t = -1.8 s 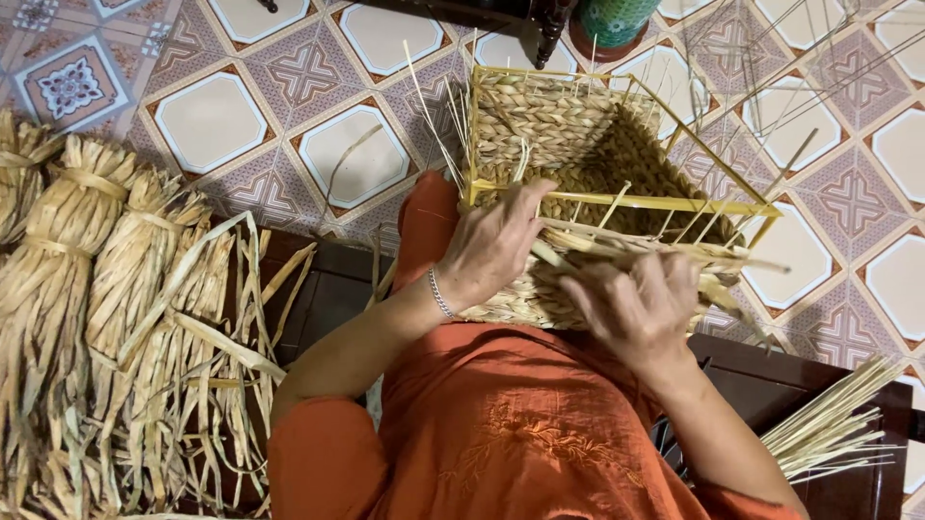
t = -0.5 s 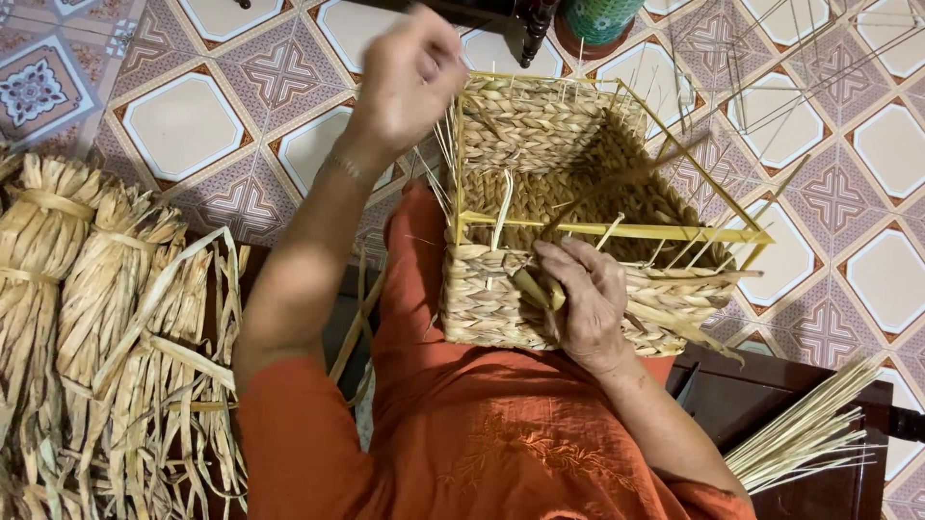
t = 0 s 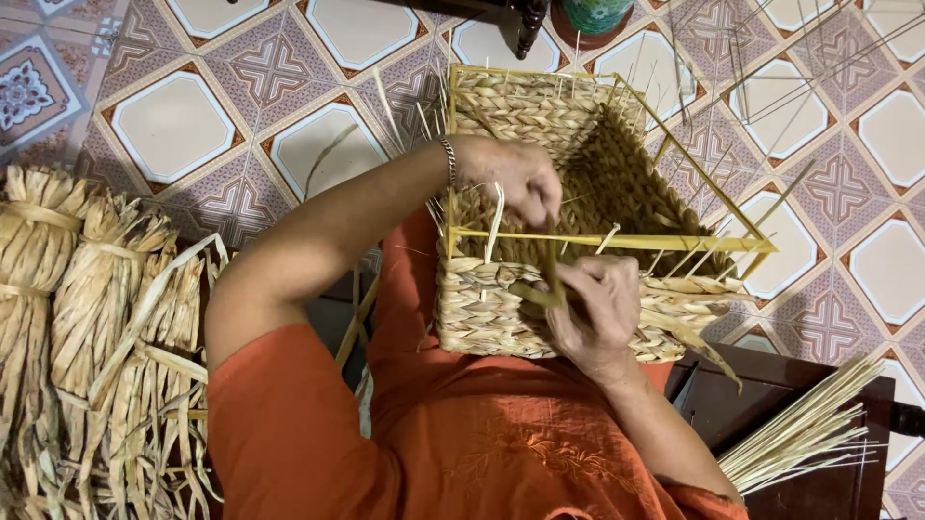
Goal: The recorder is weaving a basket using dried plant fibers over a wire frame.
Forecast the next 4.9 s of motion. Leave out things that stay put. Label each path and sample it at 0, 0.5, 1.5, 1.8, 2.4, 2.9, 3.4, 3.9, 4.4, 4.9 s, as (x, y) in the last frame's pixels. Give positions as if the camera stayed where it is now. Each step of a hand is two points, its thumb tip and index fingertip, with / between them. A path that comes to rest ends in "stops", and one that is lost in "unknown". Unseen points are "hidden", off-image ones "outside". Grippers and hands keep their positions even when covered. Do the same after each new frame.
flat tan dried fiber strand: hidden hidden hidden hidden hidden hidden (592, 326) (592, 328) (626, 341) (694, 346)
long yellow-green dried fiber strand: hidden hidden hidden hidden hidden hidden hidden hidden (612, 273) (676, 260)
left hand: (539, 225)/(540, 228) (592, 113)/(570, 143) (586, 241)/(610, 231) (597, 180)/(621, 168) (519, 269)/(550, 246) (546, 273)/(542, 254) (560, 285)/(563, 247) (553, 276)/(568, 264) (548, 253)/(546, 250) (538, 253)/(537, 250)
right hand: (542, 279)/(551, 264) (529, 283)/(530, 261) (601, 260)/(622, 239) (601, 256)/(625, 256) (616, 282)/(650, 297) (617, 315)/(641, 282) (616, 311)/(630, 277) (598, 359)/(596, 309) (757, 397)/(791, 373) (611, 279)/(601, 273)

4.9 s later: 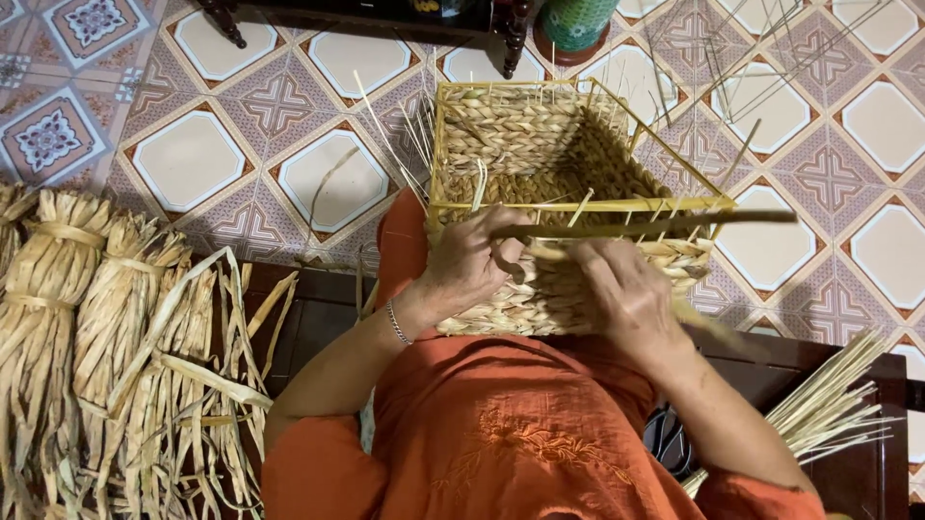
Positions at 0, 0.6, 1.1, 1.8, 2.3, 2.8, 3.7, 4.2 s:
woven basket with yellow wire frame: (556, 205) (555, 200) (561, 205) (556, 198) (560, 188) (570, 189) (566, 200) (564, 197)
flat tan dried fiber strand: (672, 308) (708, 263) (755, 232) (657, 254) (504, 173) (501, 194) (473, 231) (520, 224)
long yellow-green dried fiber strand: (643, 225) (495, 372) stops
left hand: (519, 234)/(518, 233) (503, 242)/(526, 224) (551, 201)/(563, 192) (576, 196)/(577, 197) (483, 128)/(478, 78) (470, 166)/(455, 169) (450, 245)/(458, 232) (501, 197)/(490, 214)
right hand: (590, 254)/(579, 247) (562, 218)/(605, 226) (579, 219)/(614, 186) (544, 264)/(552, 233) (535, 253)/(551, 213) (546, 249)/(548, 216) (546, 256)/(532, 219) (540, 254)/(528, 218)

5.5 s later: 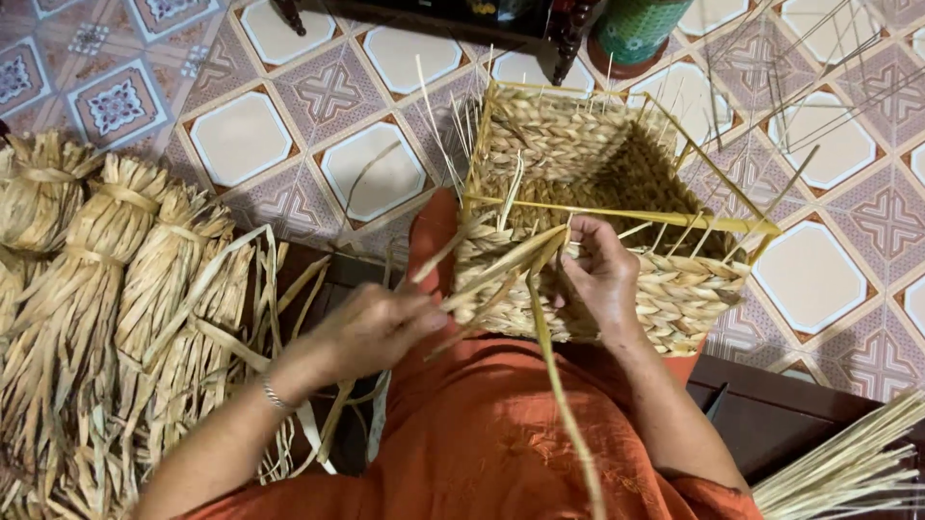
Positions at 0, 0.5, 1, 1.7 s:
flat tan dried fiber strand: (491, 272) (457, 262) (465, 270) (413, 198)
long yellow-green dried fiber strand: (561, 397) (561, 397) (518, 381) (431, 364)
left hand: (444, 320)/(446, 328) (385, 295)/(383, 290) (515, 235)/(526, 221) (514, 261)/(522, 244)
right hand: (556, 252)/(568, 226) (554, 247)/(569, 222) (549, 237)/(546, 223) (545, 236)/(530, 230)

